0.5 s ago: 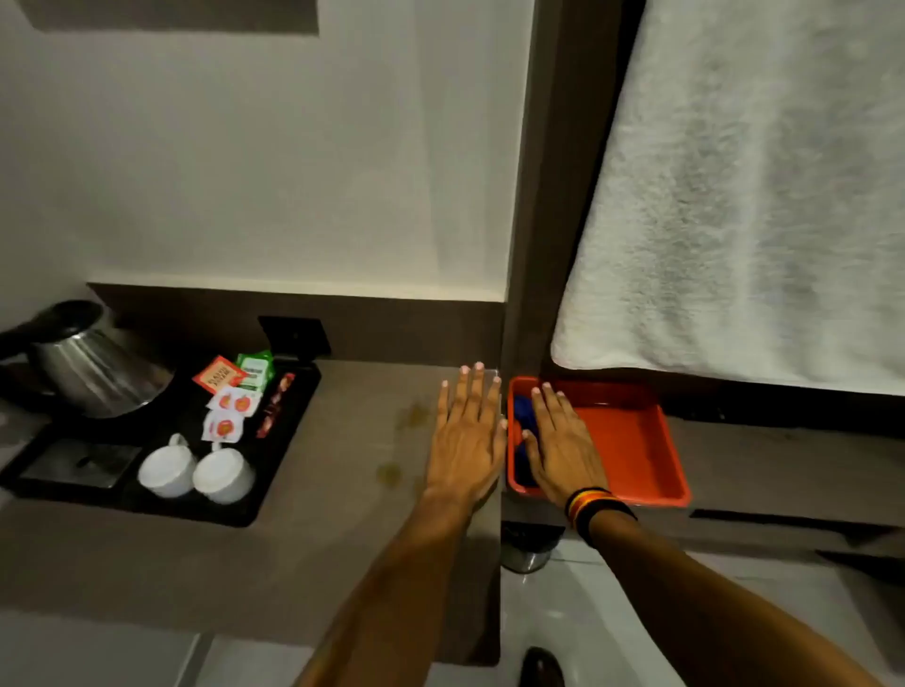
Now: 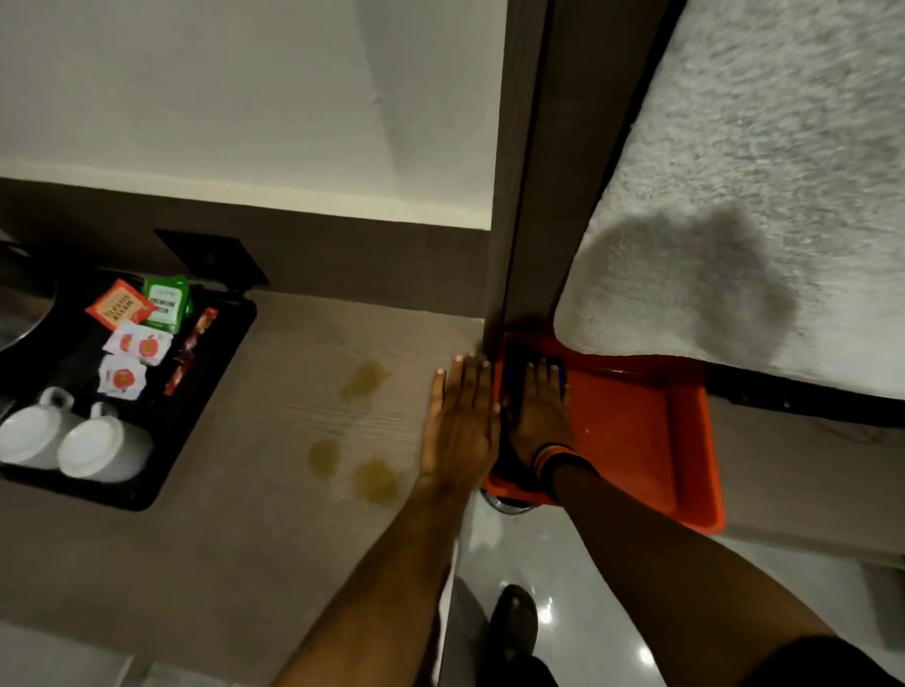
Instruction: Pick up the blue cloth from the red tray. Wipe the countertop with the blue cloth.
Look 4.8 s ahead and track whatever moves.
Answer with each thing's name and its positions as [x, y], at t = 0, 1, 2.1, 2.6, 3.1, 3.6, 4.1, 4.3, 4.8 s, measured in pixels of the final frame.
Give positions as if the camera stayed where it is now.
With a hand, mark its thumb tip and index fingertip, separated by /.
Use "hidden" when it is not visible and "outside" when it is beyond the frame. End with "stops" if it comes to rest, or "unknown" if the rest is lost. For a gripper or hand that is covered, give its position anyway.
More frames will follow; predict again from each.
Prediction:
blue cloth: [532, 411] [397, 604] [356, 542] [327, 540] [311, 537] [341, 444] [320, 427] [376, 457] [322, 429]
left hand: [494, 405]/[481, 365] [239, 580]/[229, 508] [216, 544]/[204, 493] [226, 499]/[227, 448] [222, 499]/[227, 448] [234, 461]/[238, 415] stops
right hand: [511, 395]/[536, 361] [411, 588]/[418, 516] [340, 528]/[372, 483] [303, 539]/[296, 490] [283, 537]/[276, 487] [320, 435]/[318, 393] [297, 417]/[293, 377] [361, 442]/[355, 399] [298, 420]/[293, 384]

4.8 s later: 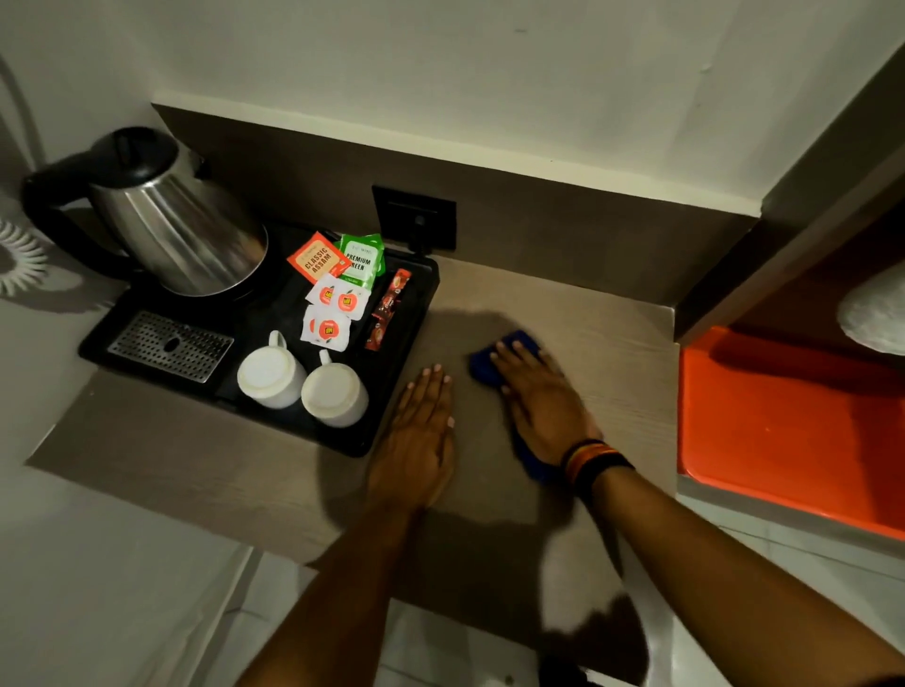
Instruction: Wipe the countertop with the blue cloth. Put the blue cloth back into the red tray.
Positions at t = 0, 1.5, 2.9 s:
blue cloth: [526, 399] [577, 517] [711, 399]
left hand: [445, 420]/[444, 376] [420, 460]/[417, 414] [716, 398]/[694, 351]
right hand: [507, 388]/[497, 352] [564, 506]/[568, 455] [687, 386]/[701, 356]

